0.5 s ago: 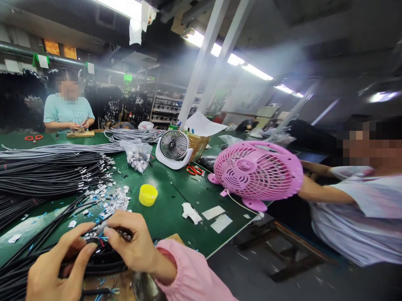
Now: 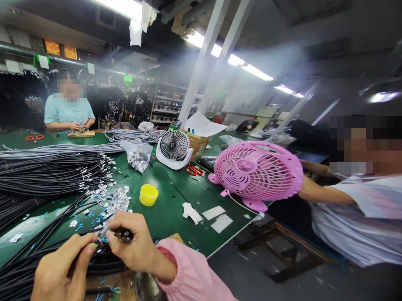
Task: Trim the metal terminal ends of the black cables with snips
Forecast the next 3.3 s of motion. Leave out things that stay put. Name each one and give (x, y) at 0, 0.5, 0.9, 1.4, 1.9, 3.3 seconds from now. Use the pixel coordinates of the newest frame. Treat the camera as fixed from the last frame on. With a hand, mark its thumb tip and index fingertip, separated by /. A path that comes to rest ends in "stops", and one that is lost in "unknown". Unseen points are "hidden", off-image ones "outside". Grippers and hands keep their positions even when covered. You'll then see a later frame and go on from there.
right hand: (98, 240)/(118, 245) (99, 238)/(109, 242) (102, 236)/(107, 240) (96, 235)/(109, 242) (93, 236)/(105, 243) (95, 238)/(101, 232)

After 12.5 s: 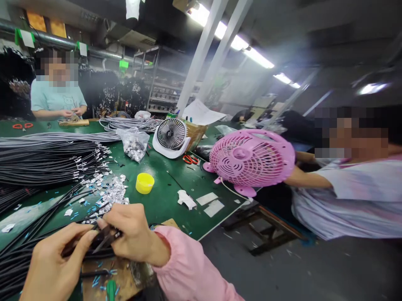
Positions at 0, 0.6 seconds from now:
metal snips: (108, 234) (137, 191)
left hand: (99, 232)/(96, 242) (89, 238)/(83, 240)
right hand: (94, 228)/(102, 241) (114, 185)/(123, 202)

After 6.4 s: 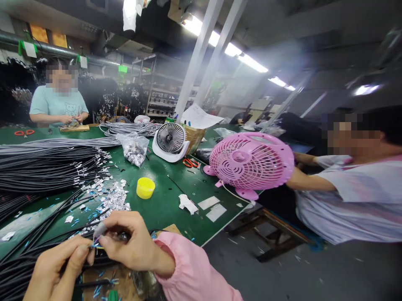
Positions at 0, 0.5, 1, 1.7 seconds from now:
metal snips: (119, 235) (116, 244) (119, 227) (118, 234)
right hand: (93, 247)/(100, 242) (87, 255)/(100, 249) (94, 231)/(99, 242) (92, 237)/(95, 237)

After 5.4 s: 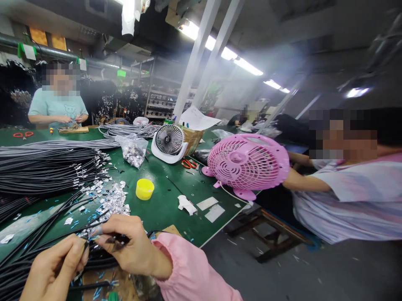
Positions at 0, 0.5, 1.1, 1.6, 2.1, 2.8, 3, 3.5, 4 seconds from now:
metal snips: (117, 239) (106, 248) (119, 234) (121, 235) (118, 242) (120, 231) (122, 218) (121, 231) (119, 234)
black cable: (84, 242) (86, 245) (91, 240) (91, 244) (92, 245) (94, 246) (90, 244) (93, 243) (88, 239)
right hand: (93, 245)/(97, 243) (89, 257)/(94, 250) (95, 236)/(101, 239) (93, 236)/(105, 241) (91, 248)/(104, 248) (93, 235)/(105, 240) (100, 218)/(109, 230) (90, 229)/(104, 241) (95, 234)/(107, 244)

